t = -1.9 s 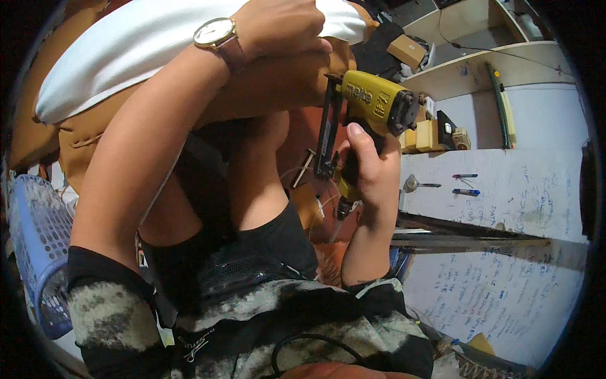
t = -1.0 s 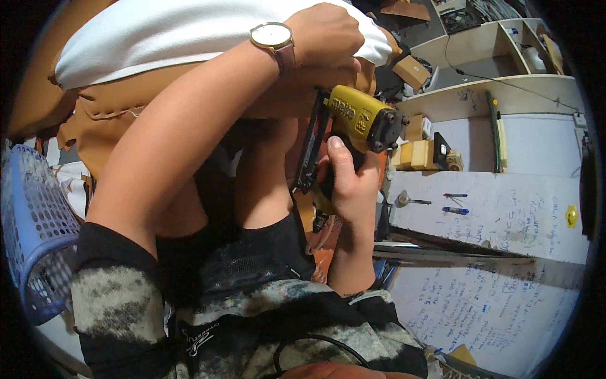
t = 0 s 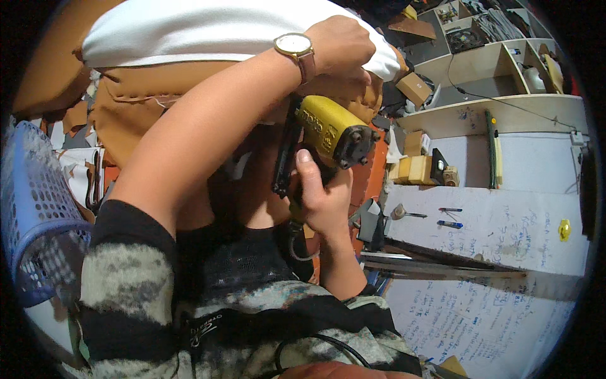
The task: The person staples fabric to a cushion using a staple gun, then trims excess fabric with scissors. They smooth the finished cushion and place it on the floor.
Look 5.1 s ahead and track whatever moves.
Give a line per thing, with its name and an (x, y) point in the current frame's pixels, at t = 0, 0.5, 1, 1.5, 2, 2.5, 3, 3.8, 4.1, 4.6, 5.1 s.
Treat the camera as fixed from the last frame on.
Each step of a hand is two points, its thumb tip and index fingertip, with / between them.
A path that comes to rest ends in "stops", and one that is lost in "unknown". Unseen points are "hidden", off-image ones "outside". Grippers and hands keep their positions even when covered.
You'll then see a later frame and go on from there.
tan and white upholstered cushion: (241, 68) (246, 73) (246, 73) (234, 77) (237, 71) (245, 64) (279, 49) (261, 62) (262, 65) (265, 74) (262, 74)
yellow pneumatic staple gun: (322, 142) (306, 210) hidden hidden hidden hidden hidden hidden hidden hidden hidden
left hand: (364, 80)/(350, 61) (36, 82)/(51, 61) (133, 142)/(140, 128) (178, 171)/(176, 141) (178, 165)/(181, 148) (147, 117)/(145, 106) (176, 127)/(167, 121) (164, 140)/(166, 122) (160, 146)/(171, 131) (174, 175)/(176, 154) (175, 170)/(172, 157)
right hand: (300, 158)/(298, 147) (302, 224)/(307, 213) (271, 186)/(282, 164) (217, 196)/(206, 188) (199, 176)/(189, 152) (199, 162)/(184, 150) (231, 91)/(208, 72) (207, 141)/(174, 133) (207, 154)/(186, 135) (222, 188)/(198, 170) (211, 181)/(178, 170)

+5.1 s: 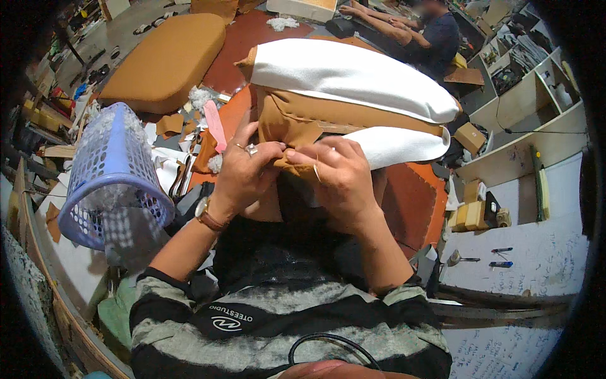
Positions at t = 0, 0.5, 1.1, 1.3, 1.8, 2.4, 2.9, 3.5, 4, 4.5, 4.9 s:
tan and white upholstered cushion: (346, 109) (344, 108) (344, 107) (345, 109) (349, 127) (347, 121) (351, 116) (348, 107) stops
large metal scissors: hidden hidden hidden hidden hidden (403, 266) (381, 276) (385, 213) (312, 200) (301, 192) (354, 175)
left hand: (279, 164)/(282, 151) (280, 179)/(267, 166) (289, 174)/(293, 163) (286, 187)/(284, 177) (296, 183)/(280, 173) (262, 142)/(255, 138) (270, 153)/(266, 142) (275, 164)/(269, 149) (289, 184)/(286, 176) (285, 186)/(282, 178) (278, 168)/(274, 148)
right hand: (309, 171)/(291, 154) (309, 185)/(314, 176) (323, 182)/(326, 145) (316, 214)/(316, 176) (437, 185)/(428, 179) (389, 260)/(394, 259) (380, 268)/(380, 270) (381, 243)/(367, 216) (308, 233)/(314, 220) (292, 219)/(309, 218) (343, 204)/(359, 179)

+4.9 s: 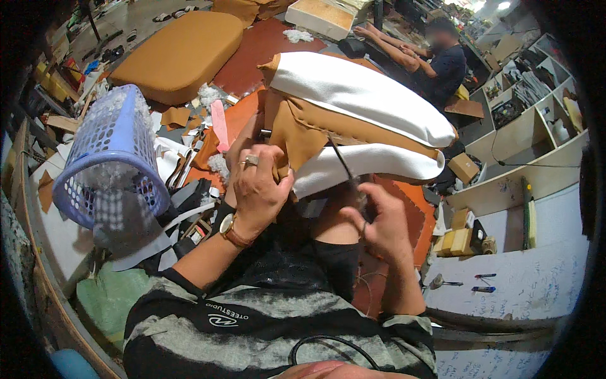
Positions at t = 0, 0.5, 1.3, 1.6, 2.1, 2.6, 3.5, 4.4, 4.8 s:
large metal scissors: (354, 186) (350, 137) (335, 142) (338, 147) (338, 142) hidden hidden hidden hidden
trimmed strip of fabric: hidden (317, 126) (300, 120) (299, 123) (284, 99) hidden hidden hidden hidden
left hand: (283, 170)/(283, 151) (302, 128)/(303, 120) (290, 122)/(293, 115) (286, 123)/(290, 116) (265, 95)/(270, 83) (271, 181)/(273, 163) (289, 188)/(290, 172) (288, 163)/(292, 154) (276, 140)/(274, 130)
right hand: (341, 212)/(358, 190) (373, 159)/(375, 129) (351, 171)/(352, 144) (350, 182)/(352, 152) (344, 168)/(347, 154) (377, 281)/(386, 280) (321, 210)/(316, 202) (310, 163)/(306, 150) (312, 166)/(307, 157)

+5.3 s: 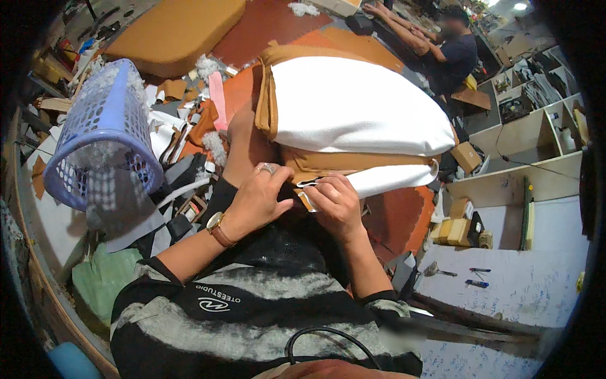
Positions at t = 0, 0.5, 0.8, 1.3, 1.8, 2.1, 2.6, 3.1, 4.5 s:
yellow pneumatic staple gun: hidden hidden hidden hidden hidden hidden (346, 254) hidden (395, 220)
left hand: (288, 202)/(292, 182) (289, 199)/(301, 181) (289, 198)/(293, 183) (298, 178)/(291, 162) (311, 143)/(291, 133) (320, 139)/(296, 142) (316, 136)/(294, 144) (321, 140)/(303, 135) (303, 144)/(289, 130)
right hand: (312, 197)/(308, 188) (311, 209)/(307, 201) (311, 207)/(308, 198) (318, 169)/(311, 158) (321, 135)/(318, 125) (388, 148)/(388, 145) (334, 256)/(344, 258) (336, 245)/(341, 243) (386, 220)/(381, 225)

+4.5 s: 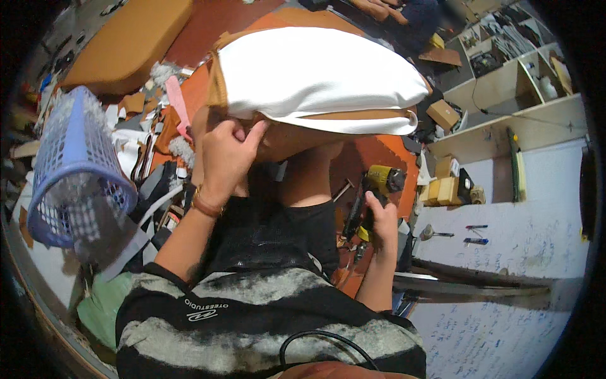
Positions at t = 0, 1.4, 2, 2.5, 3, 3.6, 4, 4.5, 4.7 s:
tan and white upholstered cushion: (317, 93) (332, 94) (326, 94) (321, 97) (319, 97) (319, 96) (318, 93) stops
yellow pneumatic staple gun: (376, 191) (336, 235) (370, 173) (364, 162) (358, 163) (338, 168) (326, 171) (324, 169) (320, 176)
left hand: (261, 131)/(245, 120) (321, 103)/(296, 95) (313, 105)/(289, 97) (314, 105)/(297, 97) (315, 105)/(298, 97) (317, 107)/(299, 97) (317, 112)/(298, 97) (278, 114)/(272, 100) (279, 118)/(266, 108)
right hand: (367, 192)/(363, 198) (310, 228)/(316, 234) (358, 181)/(355, 179) (354, 168)/(352, 164) (342, 173)/(342, 166) (320, 180)/(324, 169) (308, 183)/(311, 172) (306, 180)/(309, 172) (300, 190)/(304, 178)

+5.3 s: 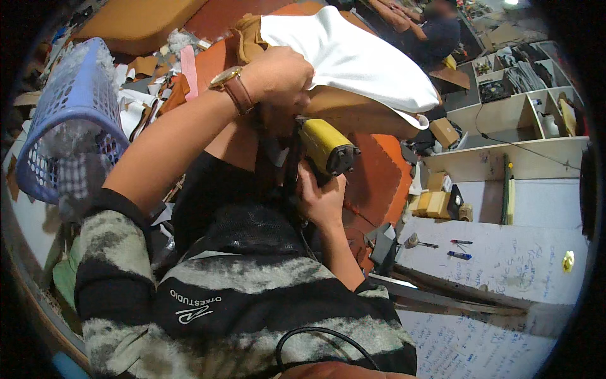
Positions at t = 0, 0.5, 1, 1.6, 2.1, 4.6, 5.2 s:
tan and white upholstered cushion: (336, 76) (338, 73) (345, 84) (336, 72) (336, 67) hidden (335, 10)
yellow pneumatic staple gun: (320, 156) (323, 156) (344, 227) hidden hidden (329, 240) hidden
large metal scissors: hidden hidden hidden hidden hidden (377, 198) (362, 48)
left hand: (299, 99)/(293, 87) (296, 100)/(291, 87) (236, 105)/(232, 112) (252, 141)/(241, 144) (231, 122)/(232, 132) unknown
right hand: (299, 167)/(304, 158) (304, 170)/(307, 160) (335, 230)/(339, 231) (415, 132)/(400, 126) (414, 133)/(403, 125) (374, 199)/(369, 197) (350, 46)/(347, 64)

